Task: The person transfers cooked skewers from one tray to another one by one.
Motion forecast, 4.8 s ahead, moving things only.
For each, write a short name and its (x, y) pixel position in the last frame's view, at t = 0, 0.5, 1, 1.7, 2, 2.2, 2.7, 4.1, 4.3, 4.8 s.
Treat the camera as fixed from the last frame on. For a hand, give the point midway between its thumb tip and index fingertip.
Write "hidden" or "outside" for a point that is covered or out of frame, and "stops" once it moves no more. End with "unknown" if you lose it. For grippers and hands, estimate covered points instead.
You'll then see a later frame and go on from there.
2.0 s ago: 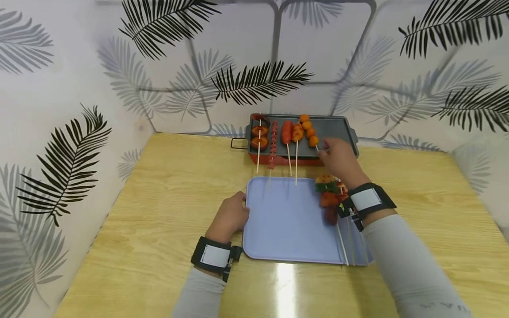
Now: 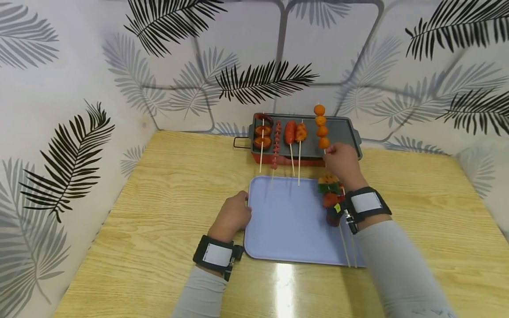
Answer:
orange meatball skewer: (322, 127) (329, 129) (331, 149) (330, 169) (324, 179) (322, 184) (315, 197) (316, 205) stops
right hand: (323, 156) (326, 163) (329, 182) (328, 201) (325, 210) (325, 215) (319, 226) (321, 220) (318, 216) (312, 216)

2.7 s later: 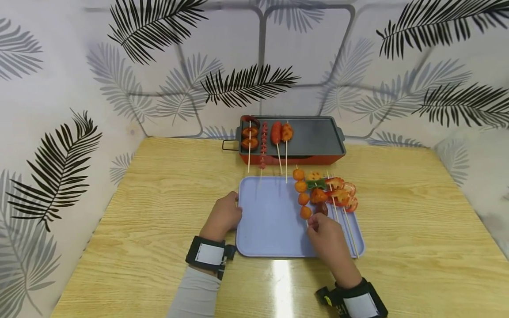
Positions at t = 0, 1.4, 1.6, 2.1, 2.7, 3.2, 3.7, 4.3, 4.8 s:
right hand: (307, 221) (308, 215) (305, 211) (300, 212) (340, 196) (351, 201) (347, 211) stops

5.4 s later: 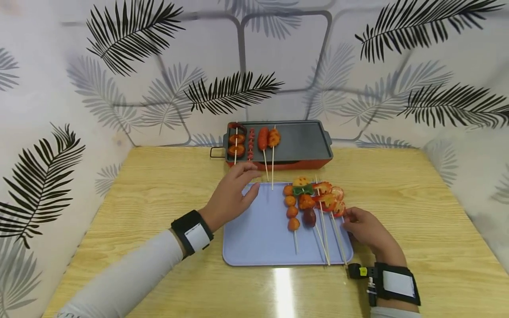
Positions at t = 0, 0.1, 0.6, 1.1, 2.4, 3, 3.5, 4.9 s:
orange chicken wing skewer: (274, 139) (274, 139) (274, 139) (274, 139) (275, 138) (280, 122) (280, 124) (281, 168)
left hand: (262, 179) (266, 175) (273, 169) (274, 162) (272, 169) (275, 160) (272, 164) (274, 208)

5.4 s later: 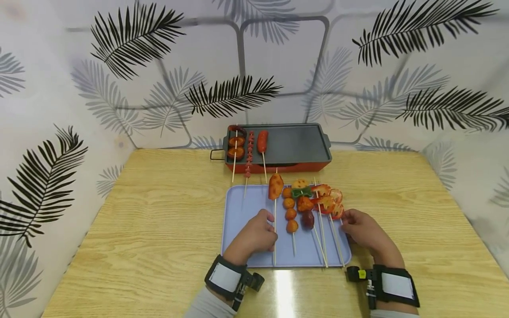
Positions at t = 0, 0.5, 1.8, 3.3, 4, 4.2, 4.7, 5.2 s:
orange chicken wing skewer: (276, 186) (276, 196) stops
left hand: (273, 223) (274, 229) (271, 221) (265, 179) (269, 160) (270, 163) (269, 159) (264, 166)

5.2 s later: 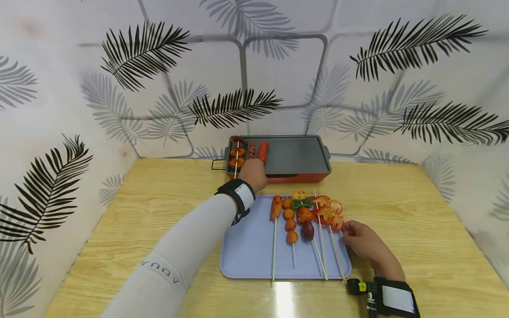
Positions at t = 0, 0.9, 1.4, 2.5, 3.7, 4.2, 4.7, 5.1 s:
red sausage skewer: (263, 151) (266, 143) (275, 142) (275, 157) (266, 188) (265, 205) (266, 210) (267, 212)
left hand: (264, 176) (264, 169) (271, 171) (268, 188) (262, 219) (260, 231) (263, 236) (271, 240)

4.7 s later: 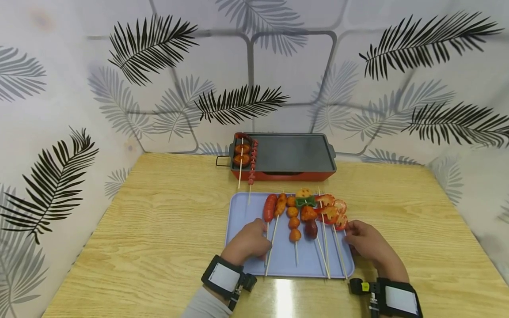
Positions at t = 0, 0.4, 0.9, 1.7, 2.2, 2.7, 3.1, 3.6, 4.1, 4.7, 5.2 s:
left hand: (266, 234) (274, 237) (274, 223) (278, 201) (275, 198) (269, 180) (267, 172) (257, 178) (253, 189) stops

